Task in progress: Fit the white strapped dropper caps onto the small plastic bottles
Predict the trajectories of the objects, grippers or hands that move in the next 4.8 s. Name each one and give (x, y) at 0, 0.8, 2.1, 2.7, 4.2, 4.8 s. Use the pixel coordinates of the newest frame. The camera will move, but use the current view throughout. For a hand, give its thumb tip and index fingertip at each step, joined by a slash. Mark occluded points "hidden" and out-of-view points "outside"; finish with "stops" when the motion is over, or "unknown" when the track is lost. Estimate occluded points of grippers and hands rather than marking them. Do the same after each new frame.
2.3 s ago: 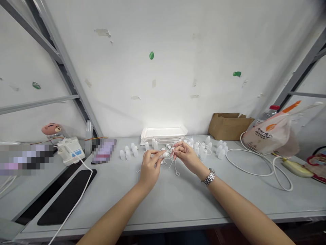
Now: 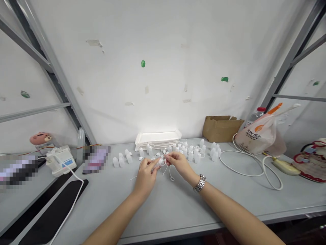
small translucent plastic bottle: (161, 162) (163, 164) (213, 154) hidden hidden hidden
white strapped dropper cap: (165, 157) (165, 159) (215, 148) hidden hidden hidden
left hand: (157, 166)/(161, 158) (159, 167)/(163, 160) (162, 168)/(165, 160) (160, 167)/(163, 160) (166, 175)/(168, 162) (164, 169)/(164, 166)
right hand: (165, 155)/(166, 158) (164, 156)/(168, 163) (215, 151)/(216, 157) (194, 150)/(192, 150) (164, 175)/(161, 176) (183, 164)/(177, 162)

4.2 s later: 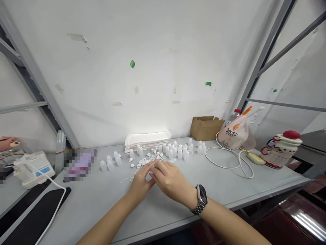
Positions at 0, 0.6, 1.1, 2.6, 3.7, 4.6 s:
small translucent plastic bottle: (149, 174) (147, 169) (148, 169) (149, 170) (149, 170) (142, 162)
white strapped dropper cap: hidden (167, 165) (167, 164) (179, 158) (178, 160) (174, 165)
left hand: (157, 174)/(159, 161) (155, 168)/(154, 165) (155, 169)/(154, 166) (156, 170)/(154, 168) (156, 171)/(155, 168) (148, 161)/(146, 158)
right hand: (155, 173)/(152, 175) (173, 162)/(167, 161) (173, 167)/(171, 165) (178, 160)/(179, 158) (177, 160)/(178, 161) (174, 165)/(172, 162)

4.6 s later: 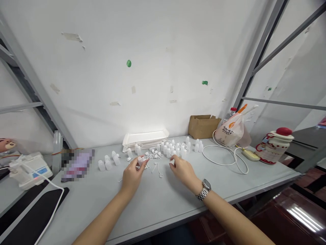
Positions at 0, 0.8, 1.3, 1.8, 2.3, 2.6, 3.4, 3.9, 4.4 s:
small translucent plastic bottle: (141, 161) (138, 158) (147, 158) (146, 160) (145, 158) (145, 157) (147, 158) (145, 156) (148, 160)
white strapped dropper cap: (172, 163) (156, 157) (154, 156) (155, 155) (154, 155) (155, 155) (152, 157) stops
right hand: (172, 163)/(170, 161) (156, 157)/(155, 160) (155, 154)/(155, 157) (156, 153)/(156, 155) (154, 153)/(156, 156) (156, 151)/(158, 154) (154, 154)/(152, 155) (153, 156)/(152, 154) (153, 156)/(151, 154)

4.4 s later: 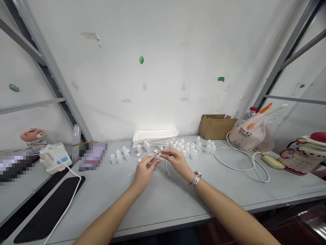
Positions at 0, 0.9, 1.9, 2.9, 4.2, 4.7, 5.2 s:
left hand: (159, 160)/(159, 155) (159, 160)/(156, 152) (160, 161)/(159, 150) (161, 161)/(151, 146) (161, 158)/(153, 144) (158, 160)/(154, 146) (162, 159)/(155, 147)
right hand: (162, 155)/(160, 152) (162, 155)/(159, 154) (161, 159)/(159, 159) (160, 156)/(159, 157) stops

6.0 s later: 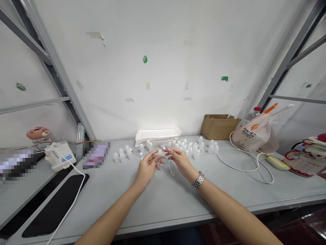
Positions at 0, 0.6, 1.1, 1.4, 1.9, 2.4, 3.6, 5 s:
small translucent plastic bottle: (159, 154) (149, 147) (151, 148) (153, 152) (161, 156) (161, 156) (159, 157) (155, 157)
white strapped dropper cap: (166, 151) (172, 148) (167, 151) (168, 151) (170, 147) (166, 152) (166, 158) (163, 154)
left hand: (160, 156)/(159, 150) (152, 150)/(149, 146) (153, 150)/(150, 147) (156, 153)/(153, 149) (164, 158)/(162, 154) (165, 158)/(164, 155) (163, 162)/(161, 151) (156, 153)/(158, 151)
right hand: (168, 149)/(164, 151) (172, 150)/(168, 149) (167, 156)/(165, 157) (167, 154)/(166, 152) (170, 148)/(169, 146) (166, 153)/(164, 151) (165, 159)/(167, 159) (165, 152)/(164, 153)

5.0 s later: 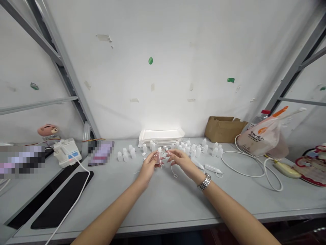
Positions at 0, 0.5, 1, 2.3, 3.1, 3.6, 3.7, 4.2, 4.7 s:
small translucent plastic bottle: (158, 158) (159, 159) (163, 155) (166, 159) stops
left hand: (159, 153)/(161, 151) (161, 154)/(162, 154) (166, 158)/(164, 153) (164, 162)/(166, 154) stops
right hand: (169, 153)/(167, 154) (164, 164)/(159, 163) (172, 152)/(171, 153) (173, 154)/(173, 158) (172, 154)/(173, 157) (173, 154)/(173, 158) (172, 154)/(173, 158) (174, 155)/(172, 159) (173, 156)/(170, 161)

